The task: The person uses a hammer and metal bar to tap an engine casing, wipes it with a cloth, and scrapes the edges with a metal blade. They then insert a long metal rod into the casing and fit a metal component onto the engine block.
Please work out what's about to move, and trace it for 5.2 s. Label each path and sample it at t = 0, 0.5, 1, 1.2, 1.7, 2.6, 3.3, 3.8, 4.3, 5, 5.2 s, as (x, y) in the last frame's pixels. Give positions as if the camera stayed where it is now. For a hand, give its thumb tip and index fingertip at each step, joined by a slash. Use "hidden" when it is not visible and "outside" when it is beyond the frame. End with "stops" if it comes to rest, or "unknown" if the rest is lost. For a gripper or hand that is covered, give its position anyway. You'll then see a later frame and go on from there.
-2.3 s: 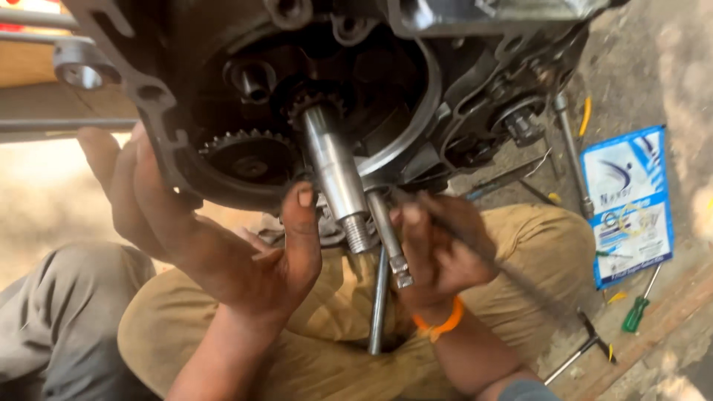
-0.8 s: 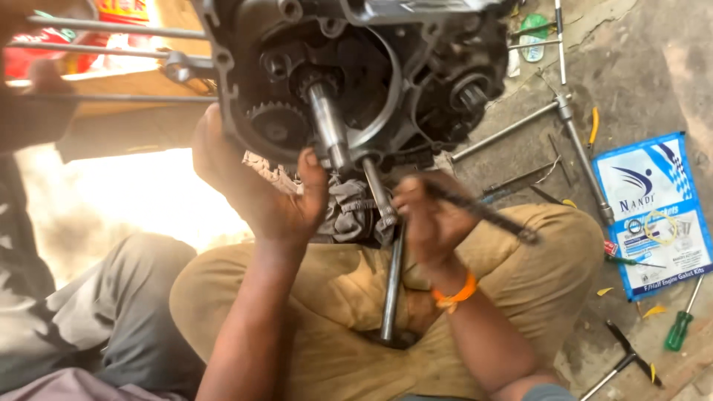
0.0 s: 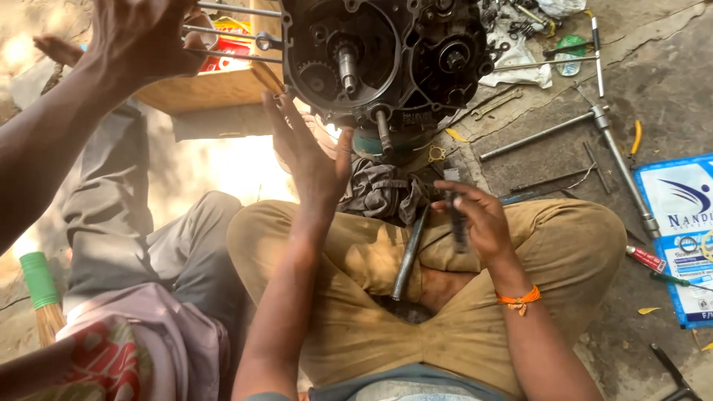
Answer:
flat dark metal scraper blade: (457, 217) (452, 205) (421, 193) (422, 177) (416, 133) (415, 142) (420, 118) (412, 108) (422, 101) (434, 71) (437, 71)
black engine casing with long studs: (379, 56) (379, 56) (379, 56) (379, 56) (379, 56) (369, 75) (376, 70) (382, 57) (385, 68) (385, 58) (383, 62)
left hand: (349, 130)/(282, 98) (401, 166)/(385, 129) (427, 200)/(401, 205) (375, 191)/(361, 183) (373, 144)/(295, 129) (389, 143)/(304, 131) (385, 149)/(310, 133) (387, 152)/(312, 136) (387, 155)/(317, 138) stops
right hand: (455, 208)/(443, 181) (436, 206)/(445, 188) (414, 207)/(422, 176) (417, 188)/(428, 154) (420, 146)/(409, 117) (418, 151)/(415, 128) (421, 139)/(418, 116) (414, 130)/(414, 100) (419, 114)/(424, 81) (419, 90)/(437, 62) (420, 86)/(439, 62)

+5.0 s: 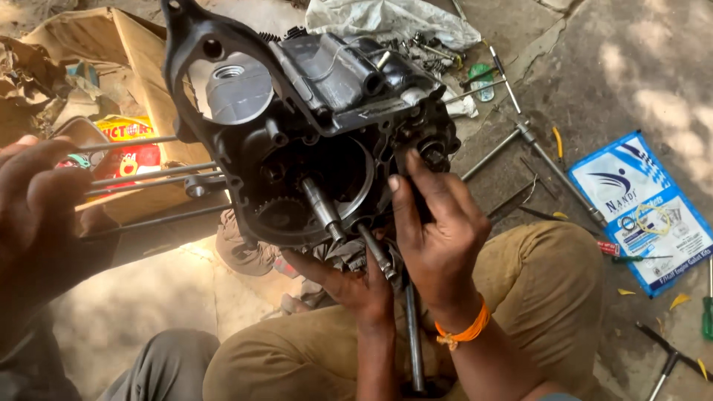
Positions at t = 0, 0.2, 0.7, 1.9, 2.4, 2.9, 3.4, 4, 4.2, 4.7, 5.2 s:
flat dark metal scraper blade: (408, 167) (412, 167) (414, 168) (519, 140) (482, 176) (498, 165) (515, 157) (512, 171) (513, 163) (516, 144) (506, 169)
black engine casing with long studs: (329, 139) (330, 143) (331, 147) (319, 149) (320, 152) (322, 152) (328, 149) (322, 155) (317, 159) stops
left hand: (369, 241)/(284, 252) (370, 240)/(283, 253) (370, 239)/(290, 248) (95, 208)/(89, 191) (96, 210)/(91, 193) (98, 211)/(91, 196) (100, 204)/(91, 191) (103, 205)/(90, 193) (107, 208)/(92, 190) (105, 215)/(90, 197) (104, 215)/(82, 195)
right hand: (396, 189)/(410, 159) (398, 186)/(412, 159) (398, 180)/(412, 151) (458, 155)/(454, 146) (441, 148)/(442, 175) (436, 149)/(435, 157) (441, 150)/(444, 159) (454, 148)/(458, 148) (444, 153)/(444, 152) (434, 153)/(440, 149) (427, 152)/(436, 148)

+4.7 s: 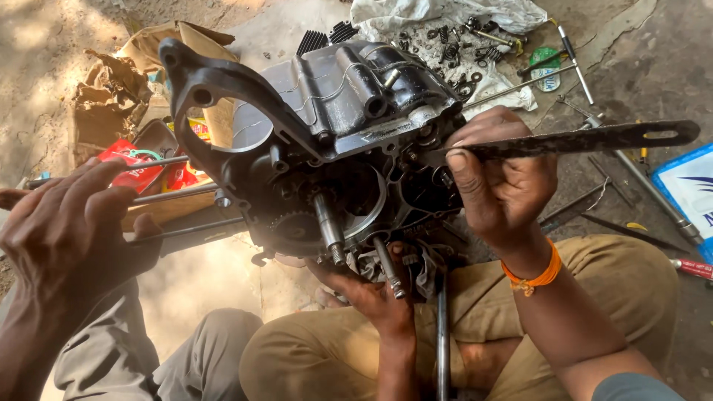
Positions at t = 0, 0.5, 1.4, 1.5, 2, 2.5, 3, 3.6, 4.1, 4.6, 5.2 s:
flat dark metal scraper blade: (563, 143) (545, 176) (545, 171) (549, 153) (556, 149) (516, 175) (530, 156) (527, 163) (524, 142) (517, 141) (499, 185)
black engine casing with long studs: (336, 158) (335, 159) (336, 158) (334, 160) (336, 162) (328, 164) (327, 167) (324, 167) (320, 166) (319, 169) (317, 172)
right hand: (454, 152)/(463, 146) (444, 153)/(456, 147) (444, 154)/(454, 151) (443, 156)/(453, 154) (468, 150)/(475, 147) (438, 167)/(443, 162) (434, 165)/(441, 166) (435, 159)/(438, 164) (419, 176)/(427, 184) (430, 158)/(432, 163) (416, 169)/(422, 175)

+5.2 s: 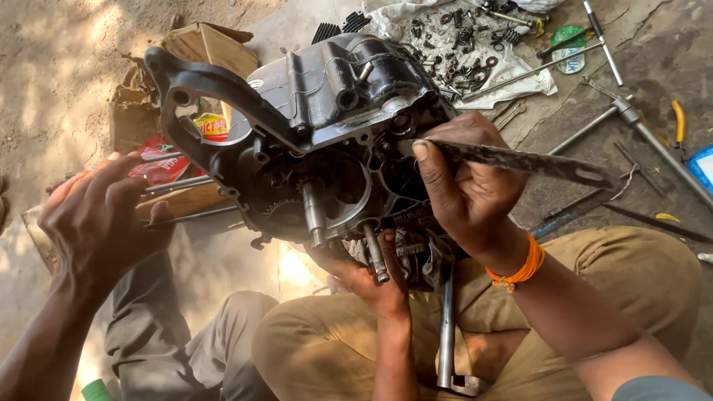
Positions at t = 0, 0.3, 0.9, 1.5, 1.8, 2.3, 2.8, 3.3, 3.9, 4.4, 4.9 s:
flat dark metal scraper blade: (507, 159) (515, 161) (537, 133) (524, 147) (535, 114) (552, 100) (647, 82) (689, 87) outside (640, 76) (530, 128)
black engine casing with long studs: (319, 148) (322, 149) (323, 144) (322, 147) (315, 150) (333, 160) (352, 149) (364, 151) (379, 152) (379, 162) (321, 145)
left hand: (164, 192)/(141, 177) (160, 188)/(145, 173) (157, 194)/(141, 180) (160, 197)/(139, 183) (156, 203)/(139, 185) (175, 218)/(148, 172) (277, 240)/(283, 224) (372, 163)/(364, 180) (380, 167)/(371, 158) (430, 243)/(442, 230) (434, 242)/(415, 233)
right hand: (418, 144)/(426, 150) (433, 150)/(438, 159) (442, 129)/(442, 137) (445, 137)/(446, 145) (454, 117)/(449, 122) (502, 126)/(489, 144) (576, 108)/(566, 131) (644, 97)/(630, 123) (696, 91)/(669, 123) (562, 112)/(553, 125) (431, 139)/(429, 130)

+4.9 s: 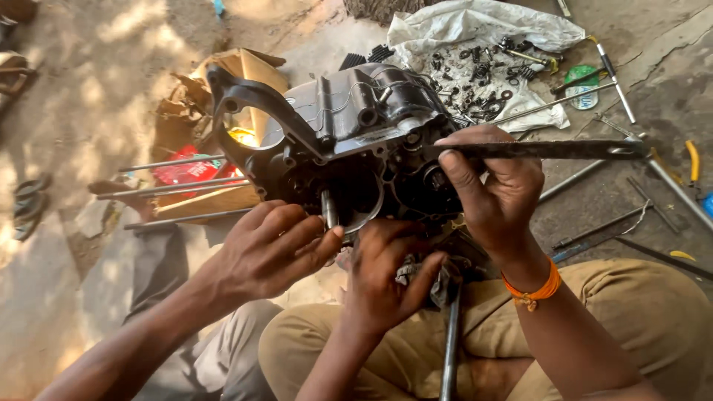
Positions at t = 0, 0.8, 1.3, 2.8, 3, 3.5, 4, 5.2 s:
flat dark metal scraper blade: (537, 150) (511, 171) (530, 136) (586, 124) (513, 156) (524, 199) (524, 188) (496, 224)
black engine casing with long studs: (342, 156) (340, 170) (334, 158) (334, 158) (334, 158) (364, 171) (367, 168) (374, 163)
left hand: (442, 253)/(425, 243) (434, 249)/(419, 255) (412, 223)/(417, 189) (397, 238)/(397, 232) (473, 309)/(465, 263) (458, 285)/(427, 289) (455, 280)/(428, 290) (450, 279)/(427, 292)
right hand: (445, 155)/(443, 148) (433, 171)/(433, 173) (465, 165)/(458, 168) (501, 157)/(493, 163) (437, 172)/(441, 170) (437, 173)/(443, 179) (438, 169)/(442, 176) (433, 175)/(446, 192)

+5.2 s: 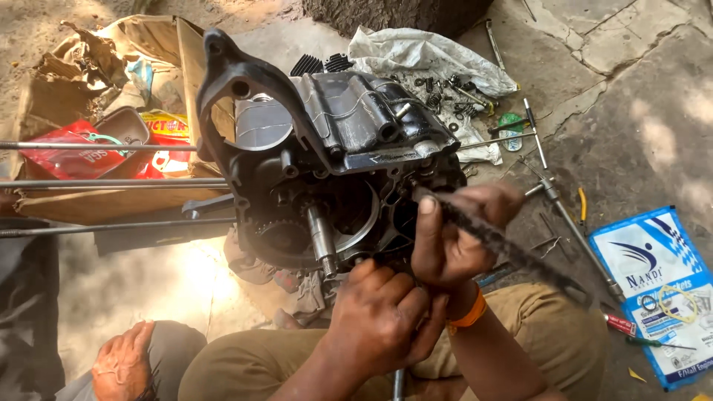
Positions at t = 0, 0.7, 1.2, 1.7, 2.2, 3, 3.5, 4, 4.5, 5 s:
flat dark metal scraper blade: (501, 245) (530, 217) (510, 242) (522, 230) (536, 206) (537, 187) (541, 202) (547, 191) (546, 202) (523, 219)
black engine casing with long studs: (340, 170) (341, 168) (347, 169) (346, 166) (348, 165) (352, 162) stops
right hand: (442, 192)/(446, 210) (451, 186)/(451, 197) (440, 191)/(440, 202) (450, 188)/(449, 203) (447, 189)/(447, 202) (467, 176)/(466, 180) (447, 187)/(454, 180) (448, 187)/(455, 180) (432, 192)/(439, 192) (424, 197)/(436, 195)

